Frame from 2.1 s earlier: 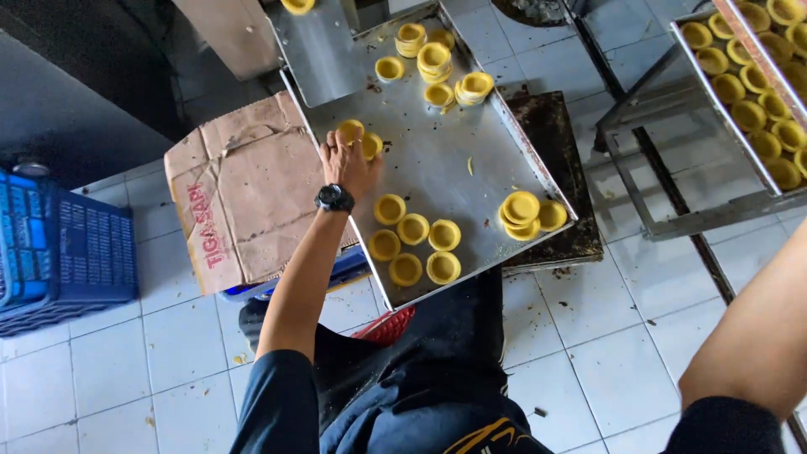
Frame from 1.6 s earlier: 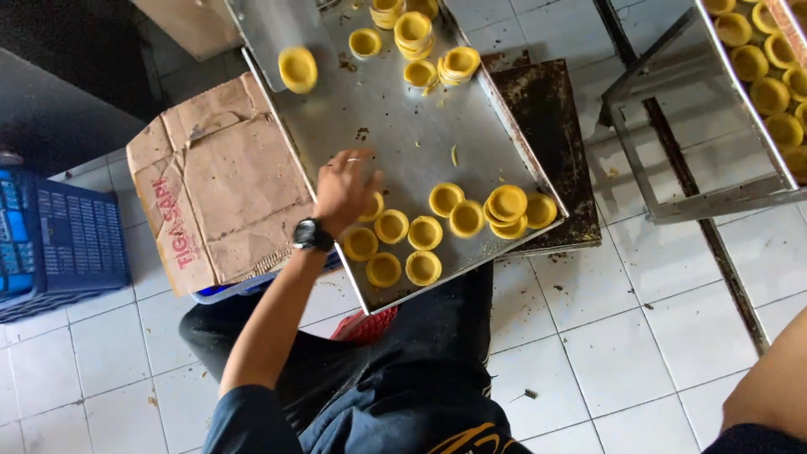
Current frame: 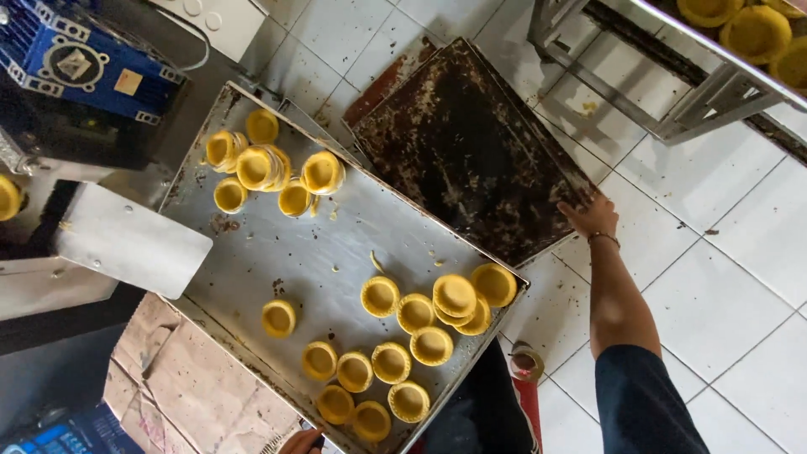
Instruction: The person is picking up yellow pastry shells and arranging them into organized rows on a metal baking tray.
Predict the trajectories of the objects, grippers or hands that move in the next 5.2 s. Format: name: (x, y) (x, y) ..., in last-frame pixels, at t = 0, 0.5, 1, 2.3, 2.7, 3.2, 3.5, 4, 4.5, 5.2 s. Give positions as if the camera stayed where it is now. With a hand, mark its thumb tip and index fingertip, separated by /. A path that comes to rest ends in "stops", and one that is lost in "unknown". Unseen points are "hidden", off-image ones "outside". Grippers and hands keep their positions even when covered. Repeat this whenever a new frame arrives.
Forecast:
metal baking tray with dark underside: (469, 151) (458, 159) (416, 156) (373, 215) outside outside outside outside stops
yellow pastry shell: (279, 318) (279, 318) (279, 318) (279, 318) (291, 300) (302, 284) (257, 398) (257, 398) (180, 326) (139, 340)
yellow pastry shell: (5, 197) (5, 197) (5, 197) (5, 197) (5, 197) (5, 197) (206, 354) outside (109, 400) (106, 379)
yellow pastry shell: hidden hidden (215, 285) (215, 285) (215, 285) (215, 285) (215, 285) (191, 303) outside outside
yellow pastry shell: (319, 361) (319, 361) (319, 361) (319, 361) (319, 361) (319, 361) (319, 361) (319, 361) (285, 379) outside
yellow pastry shell: (334, 405) (334, 405) (334, 405) (334, 405) (334, 405) (334, 405) (334, 405) (334, 405) (334, 405) (274, 424)
right hand: (557, 204)/(593, 197) (554, 198)/(588, 202) (497, 234)/(505, 225) (430, 300)/(443, 288) outside (260, 339)/(254, 320) (210, 355)/(209, 336) (186, 313)/(183, 292) (268, 390)/(261, 373) (251, 443)/(255, 420)

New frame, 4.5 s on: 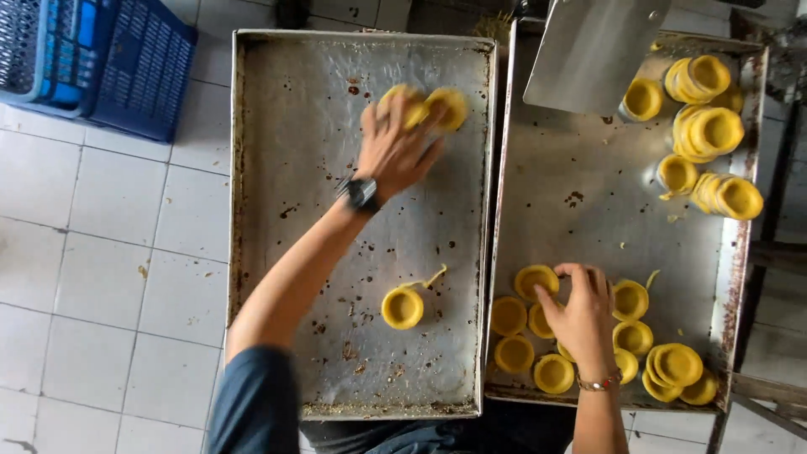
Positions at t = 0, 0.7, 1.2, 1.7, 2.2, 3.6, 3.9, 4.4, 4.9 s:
yellow pastry shell: (445, 110) (458, 92) (469, 77) stops
yellow pastry shell: (401, 106) (416, 89) (428, 76) stops
yellow pastry shell: (402, 306) (305, 271) (342, 65) (344, 67) stops
yellow pastry shell: (536, 282) (348, 231) (387, 69) stops
yellow pastry shell: (507, 315) (500, 301) (330, 329) (297, 289) (278, 66) (266, 67) stops
yellow pastry shell: hidden hidden (528, 296) (521, 321) (306, 67) stops
yellow pastry shell: hidden hidden hidden hidden hidden (449, 213) (335, 210) (319, 260) (428, 116)
yellow pastry shell: (628, 300) (628, 300) (628, 300) (628, 300) (628, 300) (630, 302) (518, 291) (355, 272) (470, 124)
yellow pastry shell: hidden hidden hidden hidden hidden (559, 376) (559, 376) (475, 331) (359, 323)
left hand: (442, 141)/(442, 102) (347, 316)/(324, 279) (406, 108)/(380, 69) (335, 331)/(322, 297) (335, 109)/(307, 65) (427, 221)/(448, 212) (374, 263)/(359, 225) (361, 319)/(365, 287) (478, 163)/(469, 125)
right hand: (545, 284)/(561, 271) (529, 314)/(539, 300) (539, 309)/(558, 289) (529, 331)/(538, 319) (526, 232)/(558, 208) (626, 315)/(654, 305) (564, 312)/(581, 289) (536, 374)/(540, 338) (571, 371)/(580, 338)

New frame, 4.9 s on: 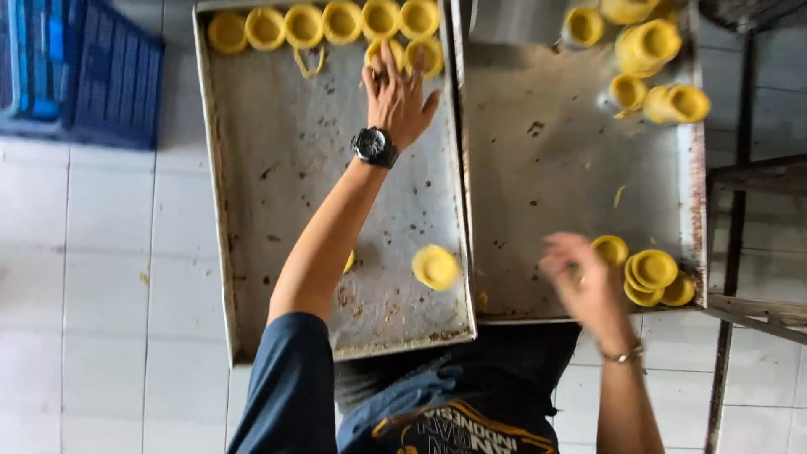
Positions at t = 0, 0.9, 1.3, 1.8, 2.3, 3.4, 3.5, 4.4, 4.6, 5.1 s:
yellow pastry shell: (347, 261) (262, 177) (258, 72) (290, 100) (308, 62) stops
yellow pastry shell: (435, 266) (299, 155) (340, 130) (335, 99) (347, 60) stops
yellow pastry shell: hidden (355, 138) (355, 138) (355, 138) (380, 130) hidden hidden (269, 63) stops
yellow pastry shell: hidden (514, 277) (316, 271) (316, 271) (316, 271) (317, 265) (327, 260) (222, 68) stops
yellow pastry shell: hidden hidden hidden (614, 262) (406, 263) (449, 230) (461, 206) (444, 182) stops
yellow pastry shell: hidden hidden hidden hidden (629, 271) (629, 271) (629, 271) (618, 277) (461, 261) (237, 182)
yellow pastry shell: hidden hidden hidden hidden hidden hidden hidden (520, 187) (520, 187) (492, 213)
left hand: (437, 94)/(423, 58) (316, 213)/(307, 192) (353, 131)/(338, 94) (349, 133)/(336, 105) (405, 180)/(407, 160) (350, 229)/(350, 223) (354, 291)/(355, 280) (280, 76)/(247, 46) (287, 84)/(263, 65) (275, 220)/(254, 199)
right hand: (548, 271)/(553, 242) (574, 291)/(581, 285) (621, 280)/(616, 240) (624, 264)/(620, 245) (413, 259)/(400, 247) (433, 223)/(444, 217) (449, 202)/(461, 190) (625, 271)/(633, 262) (517, 250)/(518, 225) (500, 209)/(513, 197)

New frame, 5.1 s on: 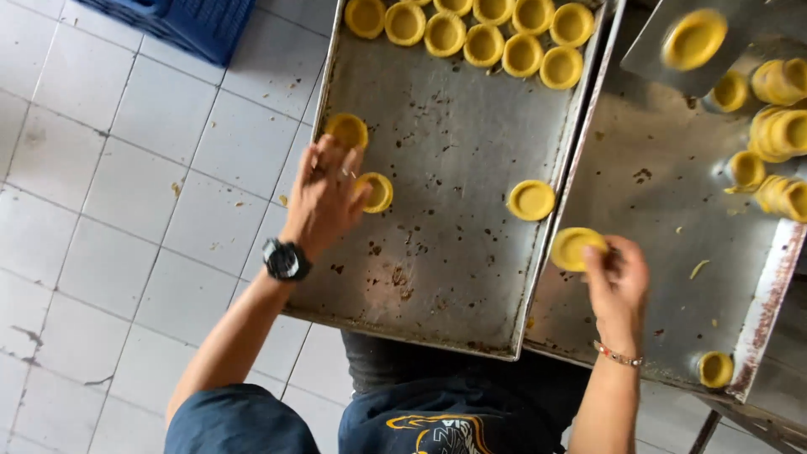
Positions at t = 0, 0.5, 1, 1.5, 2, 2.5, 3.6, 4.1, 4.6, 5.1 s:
yellow pastry shell: (531, 199) (483, 216) (553, 103) stops
yellow pastry shell: (345, 132) (360, 133) (396, 122) (439, 74) stops
yellow pastry shell: (373, 192) (403, 152) (439, 126) (477, 85) stops
yellow pastry shell: (577, 248) (420, 250) (512, 94) stops
yellow pastry shell: (694, 38) (694, 38) (694, 38) (608, 244) (390, 192) (415, 231) (357, 50) stops
yellow pastry shell: hidden hidden hidden (629, 165) (634, 202) (420, 267) (398, 61) stops
yellow pastry shell: hidden hidden hidden hidden hidden hidden (676, 145) (676, 145) (617, 180) (446, 172)
yellow pastry shell: hidden hidden hidden hidden hidden hidden (579, 226) (579, 226) (579, 226) (559, 258)
left hand: (368, 183)/(360, 155) (405, 190)/(407, 154) (442, 162)/(443, 121) (484, 140)/(486, 92) (428, 252)/(434, 208) (424, 285)/(441, 265) (419, 99)/(401, 58) (433, 110)/(424, 75) (472, 118)/(461, 90) (457, 219)/(459, 182)
right hand: (588, 248)/(604, 240) (433, 272)/(445, 244) (504, 119)/(531, 94) (612, 246)/(622, 243) (627, 208)/(641, 208) (658, 337)/(693, 333) (624, 179)/(643, 164) (633, 161)/(656, 165) (612, 179)/(626, 174) (579, 254)/(585, 254)

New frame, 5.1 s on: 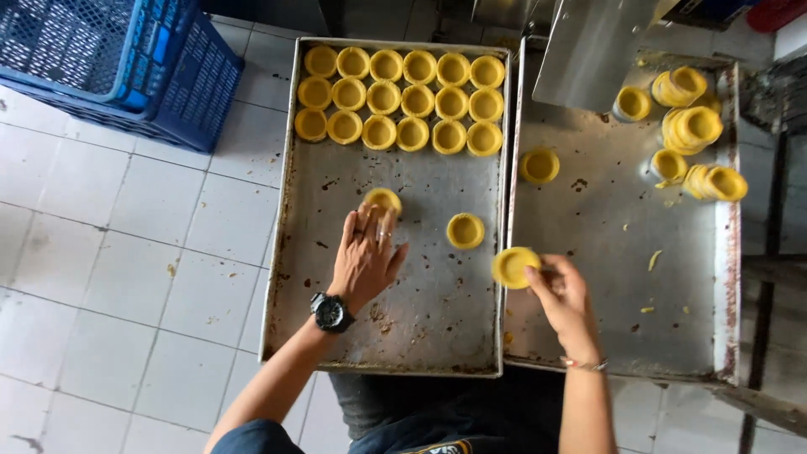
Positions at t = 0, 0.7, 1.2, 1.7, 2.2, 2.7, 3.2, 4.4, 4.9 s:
yellow pastry shell: (465, 231) (484, 174) stops
yellow pastry shell: (382, 203) (450, 174) (450, 167) stops
yellow pastry shell: (514, 266) (418, 304) (401, 277) (373, 184) (380, 166) stops
yellow pastry shell: (540, 165) (472, 285) (452, 316) (411, 174) (415, 163) stops
yellow pastry shell: hidden hidden hidden (561, 167) (521, 234) (435, 309) (442, 304) (358, 292) (303, 159)
yellow pastry shell: hidden hidden hidden hidden outside outside (578, 160) (388, 333) (341, 160)
left hand: (412, 246)/(405, 212) (480, 204)/(472, 185) (435, 329)/(433, 300) (422, 207)/(412, 174) (464, 204)/(456, 172) (457, 187)/(448, 159) (455, 299)/(454, 290) (383, 349)/(373, 325) (357, 189)/(333, 157)
right hand: (531, 259)/(540, 259) (527, 277)/(532, 265) (539, 324)/(540, 324) (575, 208)/(587, 205) (534, 233)/(545, 229) (534, 279)/(537, 280) (574, 159)/(601, 154) (507, 267)/(512, 261) (570, 227)/(570, 229)

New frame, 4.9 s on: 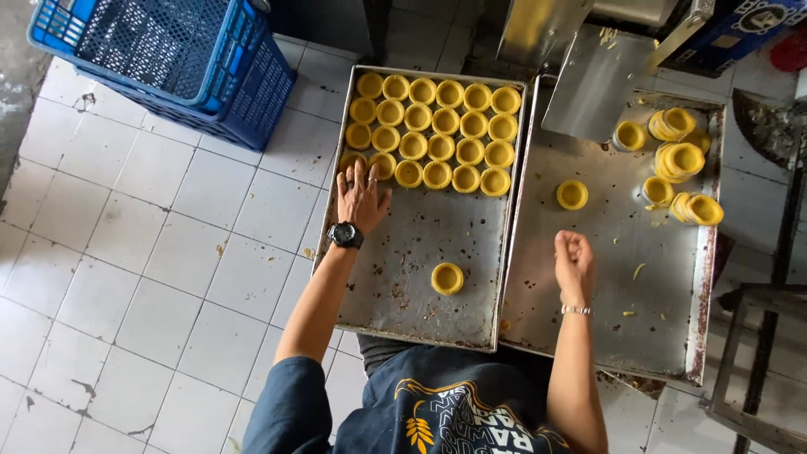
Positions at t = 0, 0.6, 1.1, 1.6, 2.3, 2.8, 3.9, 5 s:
yellow pastry shell: (446, 279) (449, 278) (429, 261) (463, 207) stops
yellow pastry shell: (571, 194) (545, 221) (453, 281) (493, 210) stops
yellow pastry shell: hidden (623, 30) (623, 30) (524, 257) (436, 304) (437, 201) (437, 195) (437, 195)
yellow pastry shell: hidden hidden hidden hidden (616, 54) (616, 54) (402, 234) (407, 189)
left hand: (391, 190)/(375, 164) (451, 301)/(450, 284) (453, 298)/(450, 282) (492, 232)/(488, 215) (432, 310)/(435, 303) (444, 234)/(442, 209) (418, 272)/(410, 236) (427, 304)/(429, 281)
right hand: (559, 234)/(561, 236) (551, 218)/(562, 218) (553, 248)/(563, 246) (534, 253)/(545, 251) (530, 274)/(533, 275) (537, 260)/(541, 265) (580, 118)/(599, 115) (584, 45)/(636, 29)

